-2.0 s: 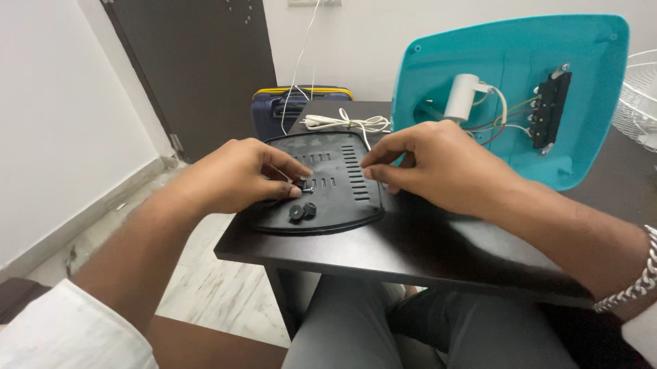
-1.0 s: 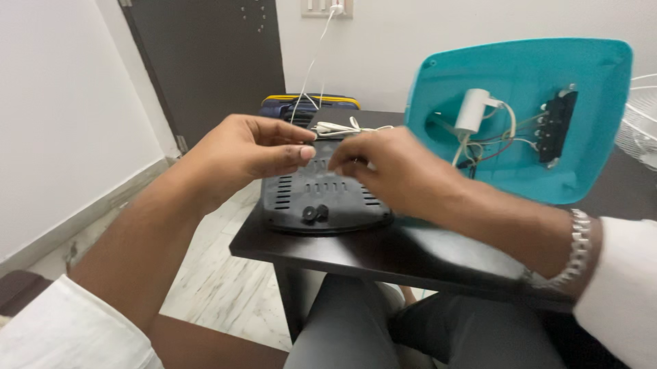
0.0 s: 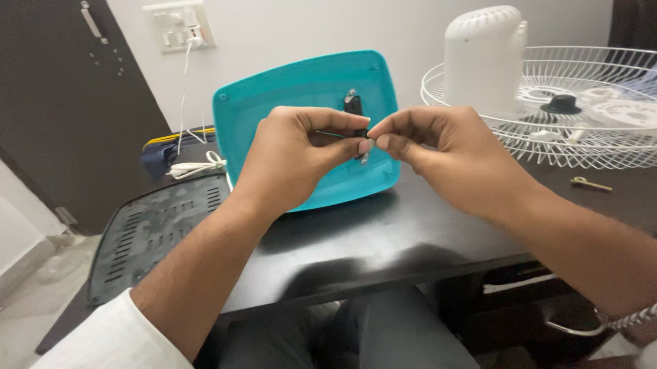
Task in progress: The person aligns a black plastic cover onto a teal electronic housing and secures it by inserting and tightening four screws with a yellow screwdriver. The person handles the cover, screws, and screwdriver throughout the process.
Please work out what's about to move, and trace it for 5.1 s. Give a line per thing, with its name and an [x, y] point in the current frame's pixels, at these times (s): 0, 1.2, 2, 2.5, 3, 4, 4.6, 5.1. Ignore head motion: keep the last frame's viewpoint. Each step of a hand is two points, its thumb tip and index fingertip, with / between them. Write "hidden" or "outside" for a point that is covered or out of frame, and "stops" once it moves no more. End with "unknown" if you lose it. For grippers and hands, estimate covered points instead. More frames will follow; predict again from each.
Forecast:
black rubber foot: hidden [437, 153] [446, 156] [515, 157] [507, 179] hidden hidden hidden
small metal screw: [371, 139] [446, 152] hidden hidden hidden hidden hidden hidden
left hand: [365, 145]/[362, 125] [443, 162]/[441, 144] [453, 166]/[455, 150] [451, 153]/[448, 136] [446, 153]/[447, 134] [178, 208]/[179, 200] [173, 284]/[173, 258] [182, 284]/[183, 262]
right hand: [384, 146]/[378, 145] [452, 153]/[459, 149] [457, 158]/[440, 153] [529, 163]/[519, 151] [513, 186]/[516, 170] [265, 219]/[281, 213] [182, 264]/[184, 245] [185, 278]/[184, 260]

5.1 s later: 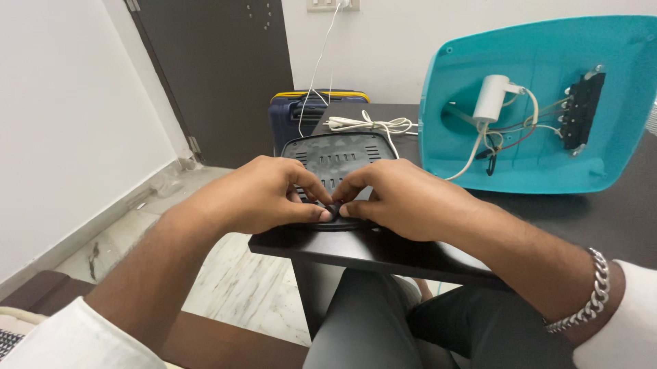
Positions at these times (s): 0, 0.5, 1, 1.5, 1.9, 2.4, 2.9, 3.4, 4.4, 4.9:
black rubber foot: [337, 209] [358, 192] [547, 189] outside outside outside outside stops
black rubber foot: [328, 210] [330, 205] [433, 184] [628, 208] outside outside outside outside outside outside
left hand: [332, 220]/[328, 201] [324, 212]/[318, 202] [422, 195]/[415, 187] [602, 217]/[583, 210] [651, 224]/[629, 214] outside outside outside outside outside
right hand: [336, 215]/[331, 199] [354, 206]/[359, 187] [562, 201]/[557, 188] outside outside outside outside outside outside outside

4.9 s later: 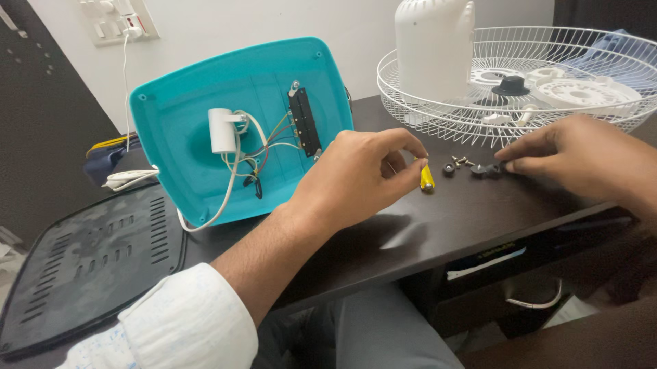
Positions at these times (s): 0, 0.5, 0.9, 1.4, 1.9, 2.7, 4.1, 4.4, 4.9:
black vented plastic cover: [100, 258] [100, 258] [100, 258] [141, 248] outside [345, 100] [268, 136] [261, 137] [263, 133]
teal fan base housing: [240, 130] [240, 130] [240, 130] [240, 130] [240, 130] [240, 130] [240, 130] [240, 130] [217, 62]
left hand: [424, 166]/[420, 156] [411, 148]/[407, 135] [163, 145]/[157, 129] [52, 271]/[67, 266] outside [219, 245]/[201, 213] [166, 176]/[165, 149] [186, 178]/[163, 131] [192, 167]/[164, 123]
right hand: [515, 171]/[507, 162] [523, 145]/[522, 136] [408, 163]/[421, 164] [302, 206]/[317, 204] [292, 126]/[246, 174] [439, 66]/[438, 58] [345, 95]/[344, 91] [350, 97]/[363, 77] [347, 93]/[363, 84]

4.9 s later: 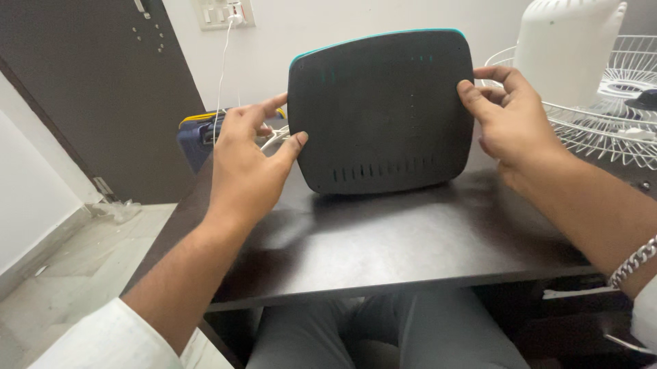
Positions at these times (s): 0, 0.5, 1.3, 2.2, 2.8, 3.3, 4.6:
black vented plastic cover: [381, 114] [379, 115] [367, 122] [372, 122] [363, 114] [365, 123] [373, 127]
teal fan base housing: [376, 36] [371, 38] [460, 38] hidden hidden hidden hidden
left hand: [304, 139]/[286, 95] [302, 116]/[280, 61] [282, 109]/[269, 61] [311, 120]/[269, 66] [304, 124]/[257, 62] [299, 117]/[268, 66] [394, 109]/[375, 35]
right hand: [462, 84]/[473, 77] [456, 62]/[459, 53] [464, 55]/[435, 69] [455, 81]/[459, 88] [425, 111]/[456, 57] [419, 107]/[463, 34] [426, 98]/[458, 35]

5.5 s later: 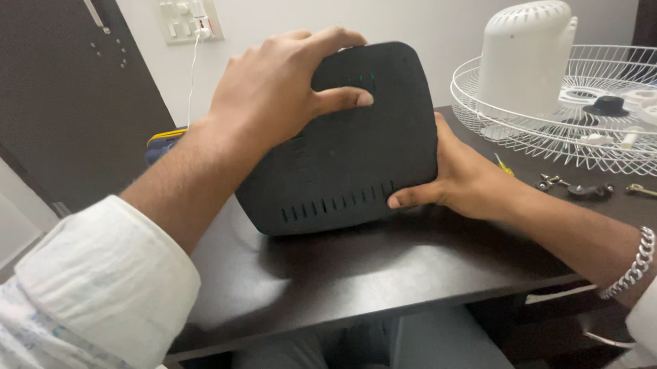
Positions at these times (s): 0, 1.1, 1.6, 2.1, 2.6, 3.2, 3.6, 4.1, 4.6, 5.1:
black vented plastic cover: [337, 146] [322, 148] [319, 148] [322, 147] [321, 147] [324, 147] [323, 148] [322, 148] [321, 148] [316, 149]
yellow screwdriver: [505, 167] [505, 167] [505, 167] [505, 167] [505, 167] [505, 167] [505, 167] [505, 167] [505, 167] [502, 193]
black rubber foot with screw: [543, 186] [543, 186] [540, 181] [430, 83] [401, 73] stops
left hand: [365, 108]/[351, 41] [394, 95]/[357, 48] [394, 96]/[356, 47] [396, 99]/[359, 47] [395, 97]/[360, 49] [397, 100]/[362, 54] [397, 100]/[360, 52] [396, 100]/[386, 36] [406, 87]/[401, 56] [403, 85]/[403, 58]
right hand: [393, 206]/[405, 117] [550, 176]/[549, 165] [535, 186]/[536, 178] [439, 88]/[443, 77] [411, 76]/[413, 71] [408, 72]/[417, 75] [409, 70]/[410, 61] [407, 70]/[399, 68] [417, 71]/[413, 68] [469, 184]/[498, 161]

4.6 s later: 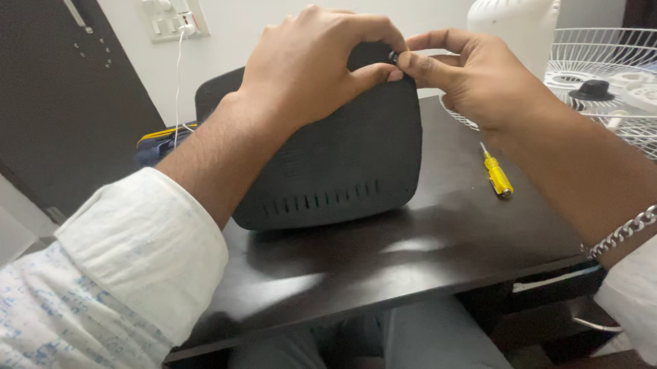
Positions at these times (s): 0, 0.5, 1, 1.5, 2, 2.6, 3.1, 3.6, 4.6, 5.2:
yellow screwdriver: [496, 174] [496, 180] [498, 151] [511, 38] [475, 82] [481, 38] [448, 46] [432, 34] [409, 42] [414, 35]
left hand: [401, 76]/[395, 43] [397, 73]/[397, 45] [389, 73]/[390, 46] [391, 74]/[391, 49] [398, 72]/[395, 46] [395, 73]/[401, 46] [400, 62]/[396, 45] stops
right hand: [412, 59]/[407, 56] [464, 173]/[493, 150] [487, 143]/[473, 146] [463, 51]/[467, 39] [420, 55]/[412, 83] [439, 3]/[413, 51] [382, 58]/outside [436, 36]/[424, 1] [434, 69]/[427, 41] [435, 63]/[442, 38]

